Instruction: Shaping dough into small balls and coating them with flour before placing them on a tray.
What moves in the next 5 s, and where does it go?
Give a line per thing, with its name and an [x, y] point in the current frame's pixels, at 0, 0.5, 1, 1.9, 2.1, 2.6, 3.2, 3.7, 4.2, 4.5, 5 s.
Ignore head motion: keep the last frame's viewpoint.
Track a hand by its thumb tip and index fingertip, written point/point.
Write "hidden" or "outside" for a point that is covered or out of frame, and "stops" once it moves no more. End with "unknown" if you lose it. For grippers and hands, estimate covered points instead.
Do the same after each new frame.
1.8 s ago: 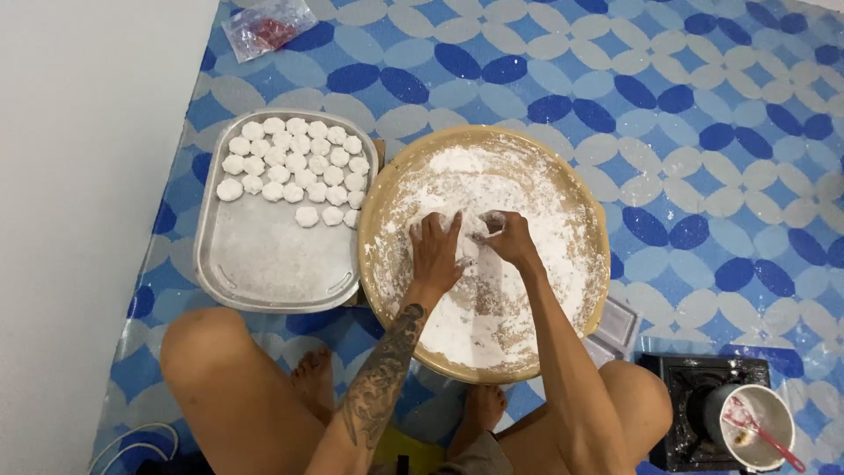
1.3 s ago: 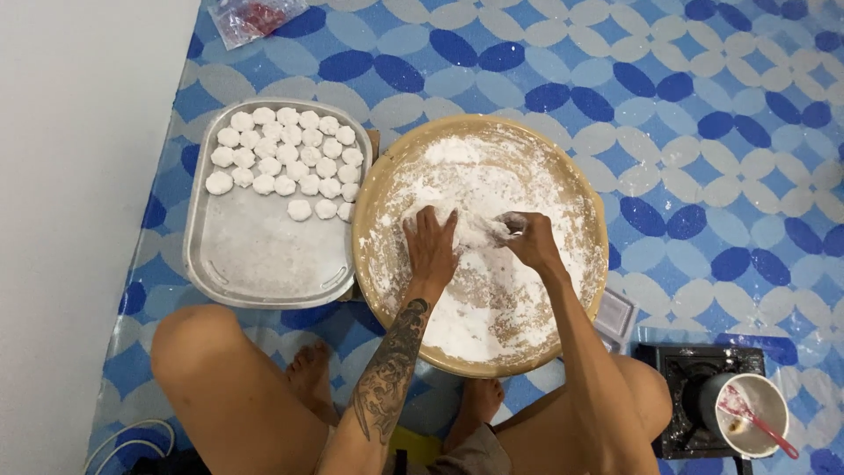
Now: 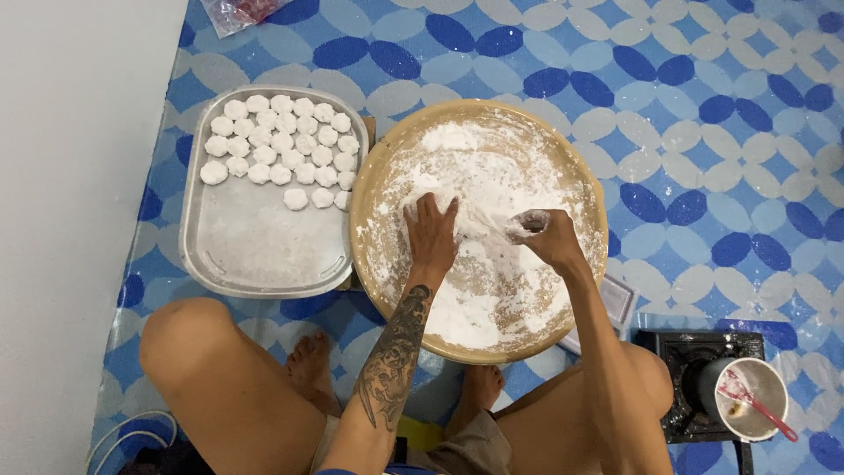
small floured dough ball: [514, 230] [502, 225] [503, 266] [476, 267] [481, 269] [499, 263] [464, 290] [465, 281] [471, 280] [461, 282] [460, 279]
left hand: [455, 244]/[453, 203] [455, 243]/[454, 202] [465, 237]/[447, 181] [397, 297]/[393, 245] [396, 295]/[391, 245] [398, 300]/[393, 252] [400, 304]/[397, 251] [393, 300]/[389, 249] [394, 298]/[387, 249] [396, 300]/[390, 250] [391, 306]/[391, 252]
right hand: [510, 235]/[515, 225] [492, 232]/[498, 221] [498, 275]/[500, 252] [482, 283]/[480, 258] [493, 285]/[489, 260] [493, 262]/[496, 254] [473, 303]/[459, 289] [469, 295]/[465, 277] [477, 296]/[470, 272] [474, 295]/[461, 280] [465, 292]/[454, 281]

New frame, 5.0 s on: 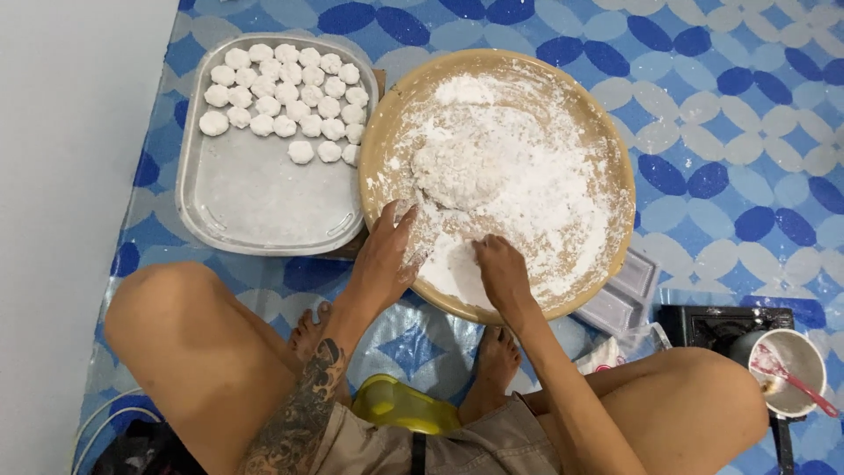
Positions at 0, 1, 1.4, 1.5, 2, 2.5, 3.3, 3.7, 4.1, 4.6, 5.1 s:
left hand: [415, 266]/[414, 207] [415, 260]/[414, 205] [415, 261]/[412, 206] [415, 264]/[414, 209] [429, 258]/[421, 208] [430, 259]/[420, 206] [421, 267]/[424, 211] [420, 266]/[422, 212] [446, 254]/[446, 225] [464, 254]/[458, 222] [450, 253]/[455, 220]
right hand: [487, 258]/[476, 247] [486, 260]/[482, 230] [493, 259]/[484, 231] [494, 254]/[483, 228] [491, 246]/[481, 234] [485, 256]/[475, 225] [488, 245]/[488, 223] [492, 247]/[483, 226] [489, 233]/[484, 226] [493, 243]/[486, 228] [490, 258]/[474, 233]

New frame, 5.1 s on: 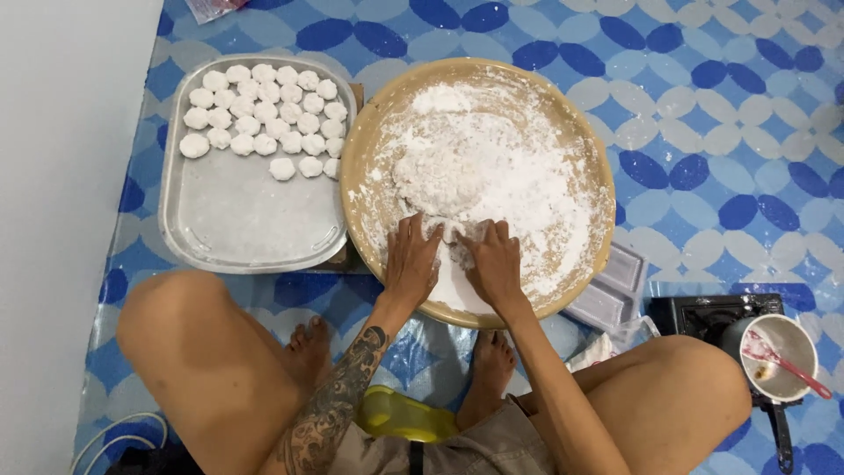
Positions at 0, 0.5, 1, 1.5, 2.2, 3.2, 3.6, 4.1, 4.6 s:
small floured dough ball: [460, 241] [460, 243] [462, 250] [464, 243] [476, 249] [476, 239] [467, 237] [464, 241] [476, 239]
left hand: [437, 261]/[440, 228] [431, 267]/[431, 230] [432, 266]/[431, 231] [436, 260]/[431, 231] [438, 256]/[431, 226] [440, 257]/[426, 229] [435, 261]/[428, 231] [435, 254]/[427, 225] [438, 254]/[423, 225]
right hand: [477, 263]/[460, 239] [455, 244]/[464, 229] [471, 276]/[467, 248] [458, 254]/[468, 239] [485, 258]/[484, 250] [482, 249]/[478, 236] [484, 241]/[472, 230] [484, 244]/[470, 236] [484, 257]/[477, 224]

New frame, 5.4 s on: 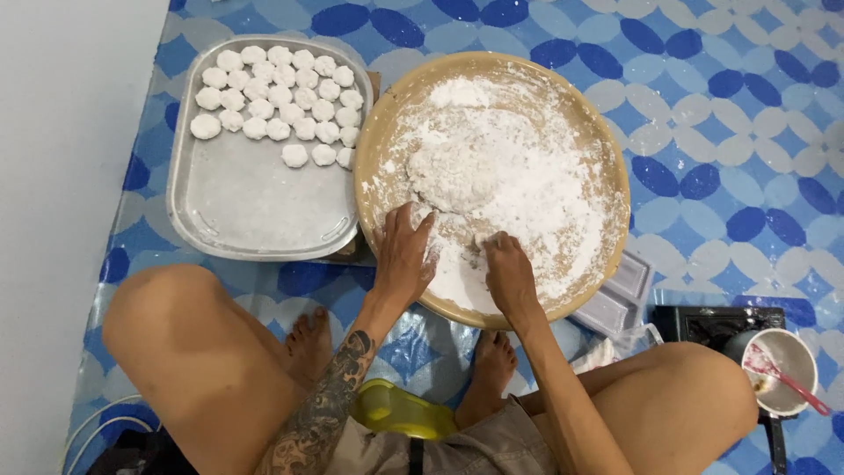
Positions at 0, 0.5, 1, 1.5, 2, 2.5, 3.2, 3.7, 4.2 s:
small floured dough ball: [481, 251] [490, 248] [491, 251] [484, 238] [477, 233] [486, 228] [480, 225] [479, 223] [473, 225]
left hand: [440, 250]/[432, 216] [439, 250]/[431, 218] [442, 251]/[437, 222] [452, 249]/[463, 220] [465, 242]/[465, 223] [473, 247]/[474, 229] [468, 232]/[467, 218] [472, 231]/[468, 209] [461, 230]/[459, 214]
right hand: [501, 266]/[485, 247] [509, 262]/[498, 241] [509, 261]/[498, 241] [480, 246]/[497, 230] [484, 240]/[496, 224] [487, 232]/[498, 221] [485, 235]/[494, 221] stops

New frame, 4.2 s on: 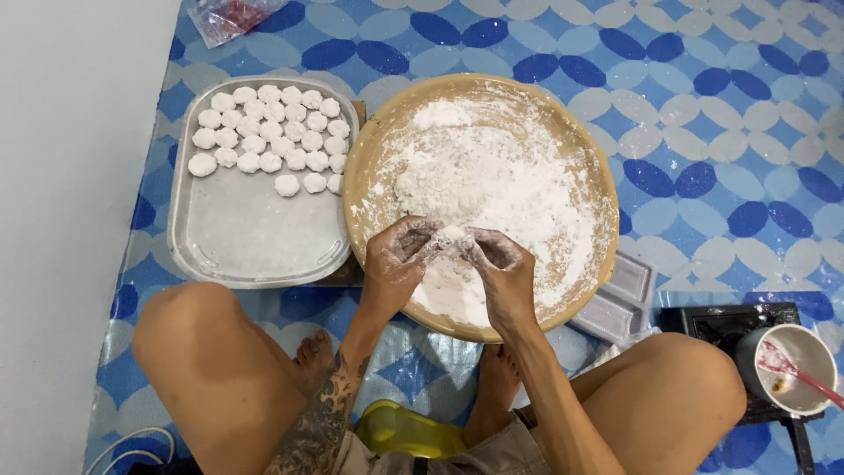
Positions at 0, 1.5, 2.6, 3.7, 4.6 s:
small floured dough ball: [451, 239] [458, 241] [460, 239] [465, 238] [454, 262]
left hand: [439, 245]/[435, 229] [444, 249]/[446, 232] [446, 245]/[451, 228] [444, 245]/[448, 235] [416, 259]/[422, 237]
right hand: [461, 245]/[469, 235] [468, 238]/[466, 236] [467, 246]/[479, 227] [469, 244]/[479, 228] [460, 274]/[452, 255]

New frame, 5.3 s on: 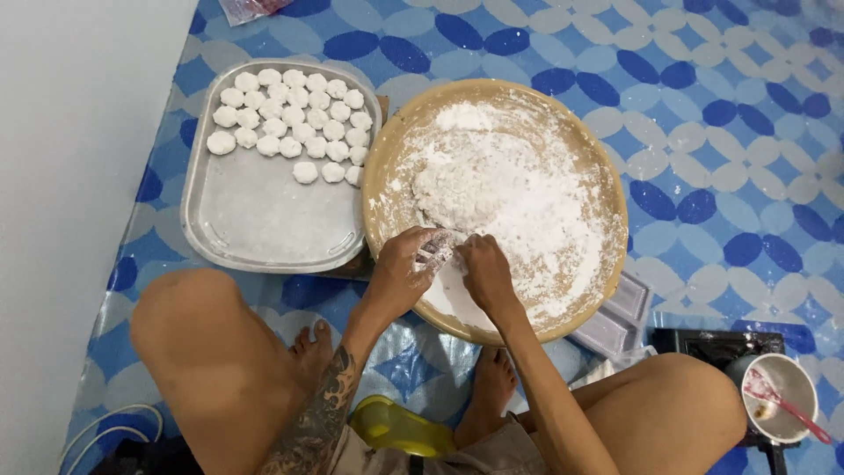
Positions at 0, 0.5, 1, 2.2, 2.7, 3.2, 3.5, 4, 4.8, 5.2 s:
small floured dough ball: [458, 255] [471, 243] [492, 247] [475, 244] [473, 245] [471, 243] [469, 240] [474, 246] stops
left hand: [440, 257]/[447, 236] [449, 248]/[458, 233] [479, 264]/[473, 237] [468, 248]/[464, 228] [467, 250]/[465, 231] [463, 247]/[461, 225] [466, 251]/[462, 222] [463, 250]/[463, 232] [462, 251]/[461, 234] [462, 258]/[465, 242]
right hand: [476, 276]/[460, 254] [476, 250]/[485, 232] [497, 252]/[502, 240] [477, 258]/[483, 246] [482, 255]/[487, 246] [481, 263]/[485, 250] [478, 255]/[486, 238] [484, 252]/[485, 245] [480, 259]/[487, 243] [483, 259]/[492, 240]

